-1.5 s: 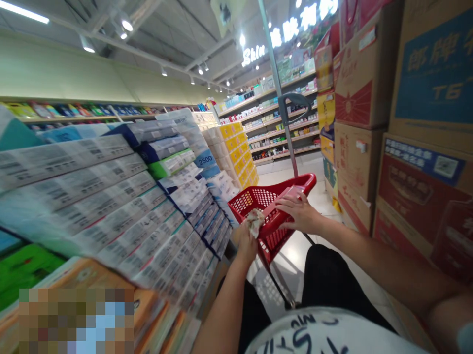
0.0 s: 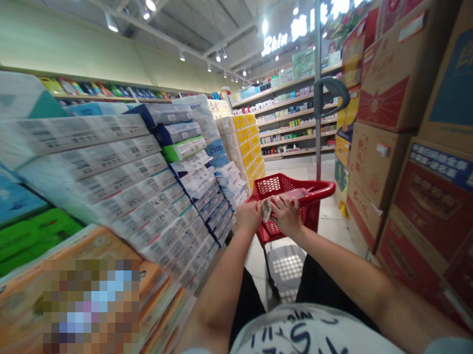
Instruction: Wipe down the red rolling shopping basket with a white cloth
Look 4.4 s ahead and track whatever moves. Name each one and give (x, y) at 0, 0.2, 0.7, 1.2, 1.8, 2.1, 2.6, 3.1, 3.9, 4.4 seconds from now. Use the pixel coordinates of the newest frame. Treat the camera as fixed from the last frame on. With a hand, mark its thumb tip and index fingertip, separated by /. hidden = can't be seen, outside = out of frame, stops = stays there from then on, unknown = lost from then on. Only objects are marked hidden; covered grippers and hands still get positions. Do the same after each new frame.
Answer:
red rolling shopping basket: (288, 205) (289, 203) (287, 206) (285, 207) (283, 205) (282, 206) (279, 206) (276, 206) (269, 209) (269, 206)
white cloth: (265, 209) (267, 211) (267, 207) (267, 213) (264, 211) (262, 211) (261, 213) (260, 214) (255, 221) (250, 221)
left hand: (260, 204)/(259, 211) (262, 206)/(260, 205) (261, 206)/(259, 213) (262, 205)/(260, 209) (263, 208)/(260, 212) (262, 210)/(259, 213) (259, 209)/(256, 211) (257, 209)/(254, 214) (250, 226)/(252, 214) (251, 224)/(250, 203)
right hand: (268, 212)/(267, 203) (271, 211)/(268, 202) (271, 214)/(267, 205) (270, 214)/(267, 204) (267, 214)/(265, 204) (266, 215)/(265, 205) (264, 216)/(262, 206) (262, 217)/(260, 207) (262, 214)/(256, 200) (252, 224)/(243, 211)

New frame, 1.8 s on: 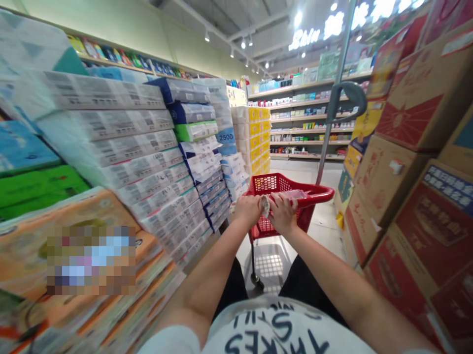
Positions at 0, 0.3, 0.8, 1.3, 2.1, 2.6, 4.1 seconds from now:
red rolling shopping basket: (285, 203) (284, 203) (280, 202) (278, 203) (271, 204) stops
white cloth: (265, 206) (263, 205) (262, 207) (260, 207) (254, 213) (251, 212) (261, 192)
left hand: (264, 202)/(260, 206) (264, 203)/(260, 206) (260, 202)/(257, 204) (259, 201)/(255, 206) (249, 216)/(252, 205) (250, 216)/(253, 195) (250, 198)/(247, 204)
right hand: (267, 209)/(267, 199) (266, 209)/(266, 200) (264, 210)/(263, 200) (262, 211)/(262, 201) (263, 207)/(260, 193) (252, 215)/(245, 202) (263, 190)/(264, 190)

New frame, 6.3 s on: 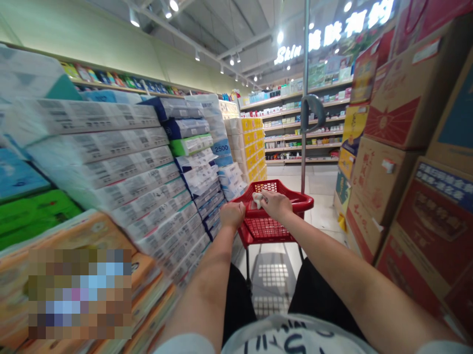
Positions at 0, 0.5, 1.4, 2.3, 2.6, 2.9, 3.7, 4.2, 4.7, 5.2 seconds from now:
white cloth: (258, 199) (255, 206) (249, 215) (250, 214) (253, 211) (257, 210) (277, 201) (273, 200) (266, 197) (260, 205)
left hand: (241, 204)/(239, 211) (242, 205)/(240, 212) (240, 208)/(243, 199) (241, 208)/(243, 201) (242, 207)/(244, 200) (250, 207)/(252, 200) (251, 206)/(252, 200) (256, 204)/(257, 203) (250, 206)/(251, 202) (249, 208)/(249, 203)
right hand: (263, 201)/(261, 195) (261, 209)/(256, 200) (257, 221)/(246, 214) (258, 222)/(246, 214) (261, 217)/(251, 206) (264, 218)/(255, 207) (280, 207)/(277, 195) (280, 202)/(277, 194) (268, 199)/(265, 190) (261, 205)/(259, 205)

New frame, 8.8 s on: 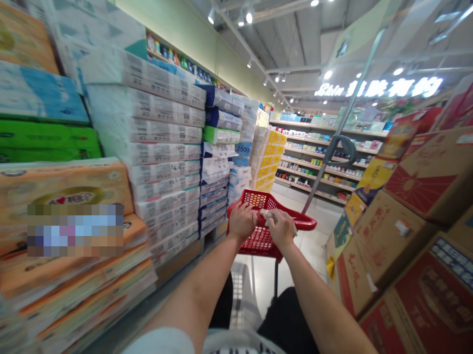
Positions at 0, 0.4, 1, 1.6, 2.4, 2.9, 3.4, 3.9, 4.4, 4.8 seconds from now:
white cloth: (267, 215) (267, 217) (269, 214) (270, 218) (279, 216) (280, 213) (281, 217) (271, 222) (277, 221) (275, 221)
left hand: (255, 213)/(256, 214) (254, 213)/(256, 213) (254, 213)/(256, 213) (253, 213)/(255, 213) (255, 212)/(257, 213) (253, 213)/(254, 214) (250, 213)/(252, 214) (248, 203)/(247, 199) (266, 216)/(269, 211) (266, 217)/(269, 212)
right hand: (272, 218)/(268, 215) (272, 221)/(268, 216) (274, 219)/(270, 213) (274, 222)/(270, 214) (284, 219)/(281, 212) (285, 217)/(283, 211) (285, 221)/(282, 218) (275, 229)/(273, 219) (282, 228)/(278, 219) (281, 226)/(278, 218)

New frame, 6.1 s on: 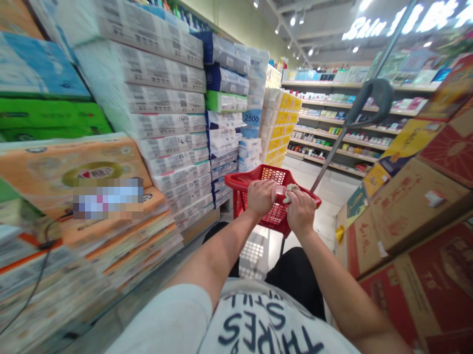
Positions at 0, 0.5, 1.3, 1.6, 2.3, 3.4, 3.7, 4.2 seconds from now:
red rolling shopping basket: (269, 197) (270, 197) (269, 198) (271, 198) (280, 197) stops
right hand: (293, 201)/(288, 194) (292, 190)/(293, 193) (294, 191)/(294, 195) (288, 193)/(291, 196) (287, 198)/(283, 191) (285, 202)/(279, 190) (289, 199)/(285, 188) (287, 206)/(280, 194)

